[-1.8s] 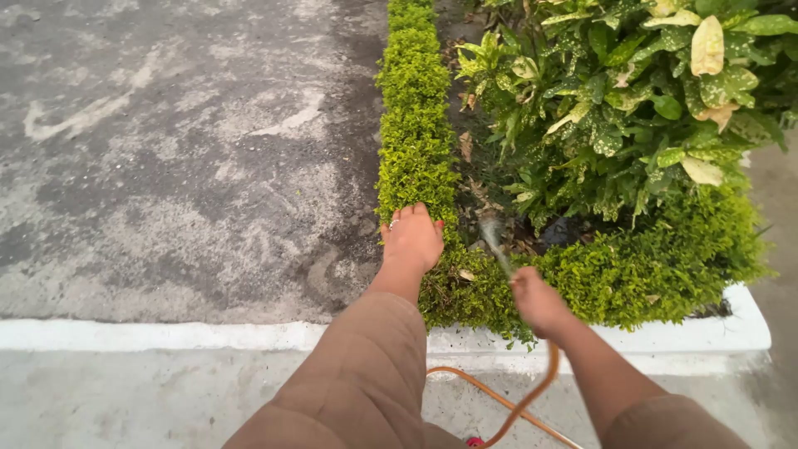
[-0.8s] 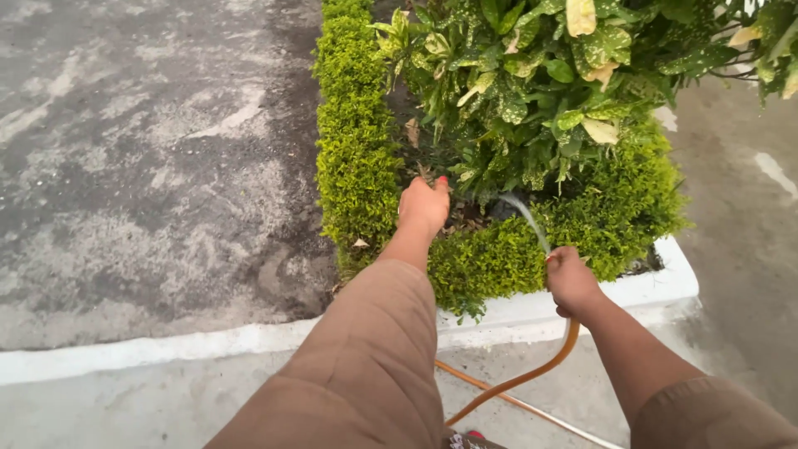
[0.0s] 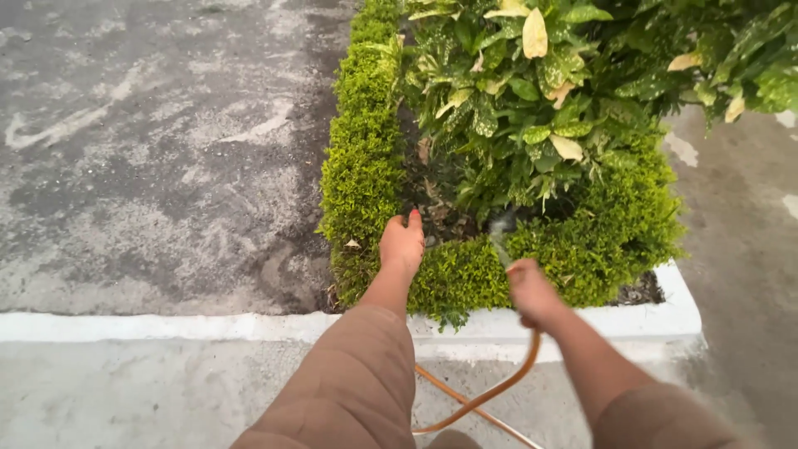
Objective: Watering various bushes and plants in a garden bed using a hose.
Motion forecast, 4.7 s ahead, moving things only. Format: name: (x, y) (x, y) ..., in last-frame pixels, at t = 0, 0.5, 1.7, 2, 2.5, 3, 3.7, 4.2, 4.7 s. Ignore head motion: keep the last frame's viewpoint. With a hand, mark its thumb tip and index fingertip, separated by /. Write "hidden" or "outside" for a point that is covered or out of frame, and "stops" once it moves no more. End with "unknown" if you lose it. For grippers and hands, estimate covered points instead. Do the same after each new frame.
orange and white garden hose: (505, 384) (515, 387) (573, 405) (563, 417) (556, 406) (567, 420) (551, 428) (557, 419) (570, 404)
left hand: (417, 210)/(412, 224) (430, 211)/(409, 213) (458, 252)/(429, 257) (463, 251)/(435, 254) (442, 248)/(416, 250) (458, 246)/(429, 246) (469, 248)/(441, 246) stops
right hand: (514, 275)/(512, 272) (534, 278)/(535, 276) (561, 305)/(561, 302) (537, 316)/(534, 314) (542, 303)/(541, 299) (553, 314)/(551, 313) (529, 328)/(525, 327) (551, 314)/(548, 309) (563, 302)/(559, 298)

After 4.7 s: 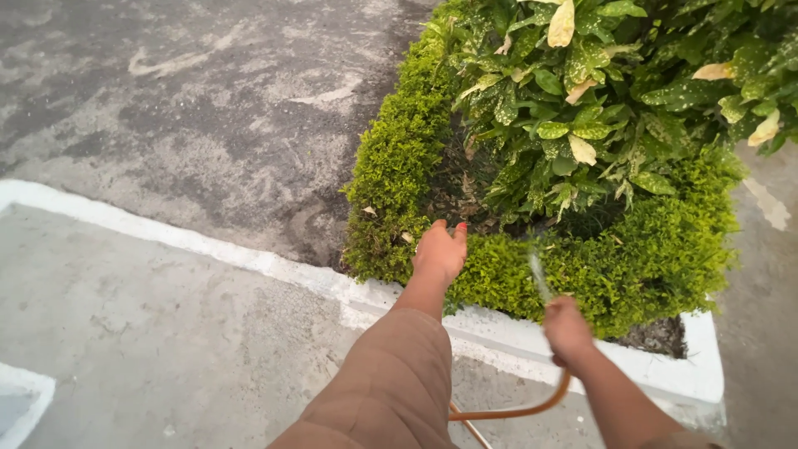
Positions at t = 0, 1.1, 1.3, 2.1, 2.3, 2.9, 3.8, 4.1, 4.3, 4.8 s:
orange and white garden hose: (529, 410) (524, 396) (504, 392) (514, 400) (520, 409) (518, 422) (531, 431) (504, 430) (512, 425) (494, 406)
left hand: (462, 225)/(439, 220) (466, 224)/(444, 220) (469, 225)/(447, 221) (467, 224)/(445, 219) (466, 225)/(444, 221) (459, 228)/(438, 223) (454, 229)/(433, 223) (453, 237)/(439, 235) (441, 240)/(422, 235) (434, 257)/(416, 249)
right hand: (551, 310)/(550, 306) (548, 292)/(552, 293) (506, 289)/(510, 291) (532, 298)/(539, 297) (544, 303)/(550, 304) (528, 320)/(531, 318) (554, 332)/(558, 332) (504, 329)/(508, 328) (534, 327)/(537, 327) (501, 319)/(504, 318)

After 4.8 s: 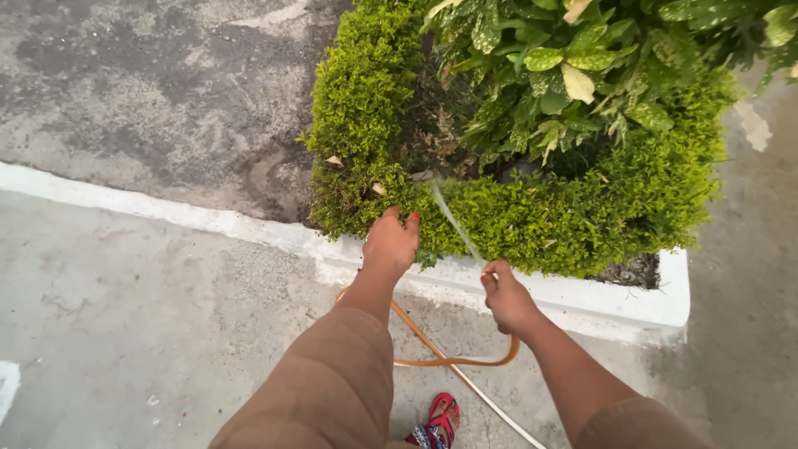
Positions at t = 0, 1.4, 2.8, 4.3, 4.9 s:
orange and white garden hose: (481, 363) (535, 379) (565, 405) (621, 327) (602, 373)
left hand: (414, 216)/(393, 207) (451, 230)/(429, 222) (512, 240)/(486, 227) (532, 223)/(498, 215) (526, 213)/(495, 203)
right hand: (487, 276)/(489, 274) (571, 290)/(574, 285) (603, 325)/(601, 311) (676, 234)/(686, 229) (644, 290)/(648, 273)

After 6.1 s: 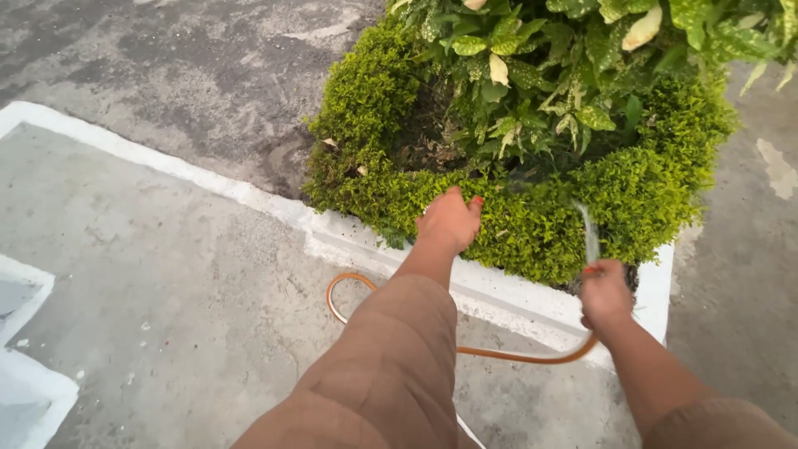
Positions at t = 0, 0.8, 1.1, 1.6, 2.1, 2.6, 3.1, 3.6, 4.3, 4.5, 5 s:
orange and white garden hose: (544, 360) (529, 377) (501, 376) (498, 391) (495, 392) (496, 381) (500, 381) (501, 377) (491, 383) (518, 389) (558, 376)
left hand: (477, 199)/(458, 197) (472, 199)/(451, 191) (455, 178)/(450, 187) (423, 186)/(425, 195) (426, 191)/(426, 200) (434, 194)/(433, 204) (432, 197)/(429, 205) (432, 191)/(431, 201) (452, 195)/(444, 201) (456, 193)/(449, 201) (477, 205)/(468, 211)
right hand: (586, 281)/(593, 266) (577, 293)/(578, 288) (539, 291)/(542, 283) (536, 308)/(535, 301) (526, 309)/(526, 305) (536, 300)/(536, 292) (550, 300)/(552, 290) (554, 295)/(555, 287) (524, 299)/(525, 297) (574, 305)/(578, 300) (593, 287)/(594, 284)

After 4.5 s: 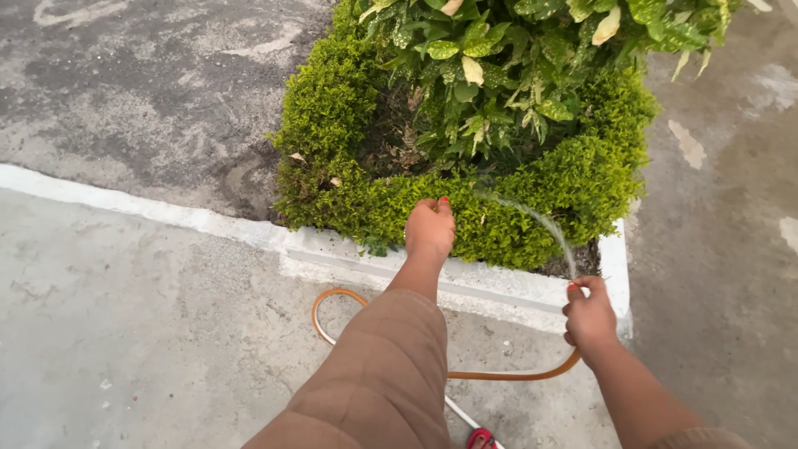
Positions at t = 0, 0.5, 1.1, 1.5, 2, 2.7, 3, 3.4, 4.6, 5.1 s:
orange and white garden hose: (531, 377) (565, 357) (580, 334) (583, 347) (551, 299) (523, 302) (536, 297) (556, 262) (530, 225) (522, 233)
left hand: (445, 198)/(437, 207) (468, 207)/(457, 215) (472, 210)/(456, 217) (475, 207)/(458, 212) (467, 196)/(450, 200) (439, 170)/(426, 174) (453, 156)/(440, 162) (486, 116)/(468, 123) (473, 81)/(456, 88) (463, 89)/(445, 94)
right hand: (569, 288)/(570, 283) (582, 269)/(582, 266) (597, 249)/(597, 243) (603, 262)/(600, 259) (590, 212)/(595, 210) (563, 202)/(567, 201) (561, 209)/(563, 208) (557, 189)/(556, 187) (524, 154)/(525, 155) (522, 157)/(523, 158)

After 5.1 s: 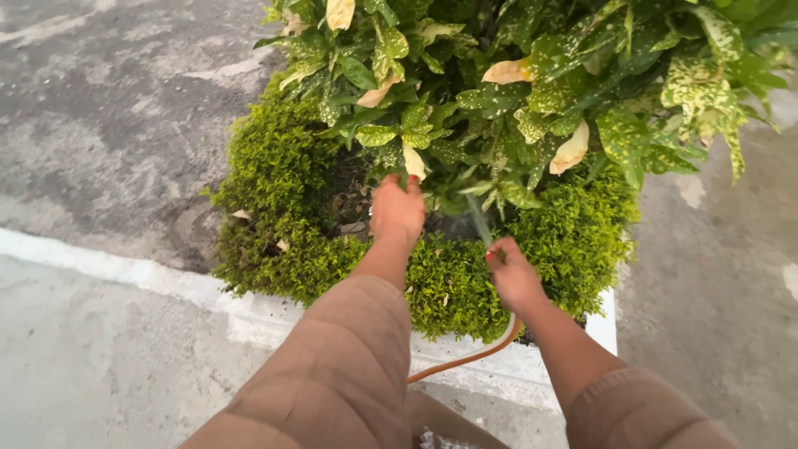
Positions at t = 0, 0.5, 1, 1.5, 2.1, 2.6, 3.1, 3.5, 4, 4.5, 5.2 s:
orange and white garden hose: (481, 354) (426, 378) (419, 418) (444, 406) (438, 404) (418, 406) (379, 390) (377, 391) (383, 391) (385, 381) (381, 371)
left hand: (412, 179)/(394, 177) (385, 204)/(369, 194) (400, 234)/(387, 226) (436, 231)/(420, 226) (423, 239)/(407, 233) (379, 240)/(365, 241) (350, 234)/(335, 235) (333, 233)/(316, 233) (343, 232)/(328, 235) (346, 229)/(331, 231) (344, 215)/(330, 219)
right hand: (488, 255)/(490, 254) (448, 273)/(454, 269) (446, 303)/(454, 298) (452, 297)/(458, 288) (429, 291)/(435, 280) (404, 300)/(409, 292) (362, 270)/(365, 265) (348, 285)/(354, 277) (364, 267)/(370, 263) (378, 249)/(379, 248) (375, 240)/(375, 241)

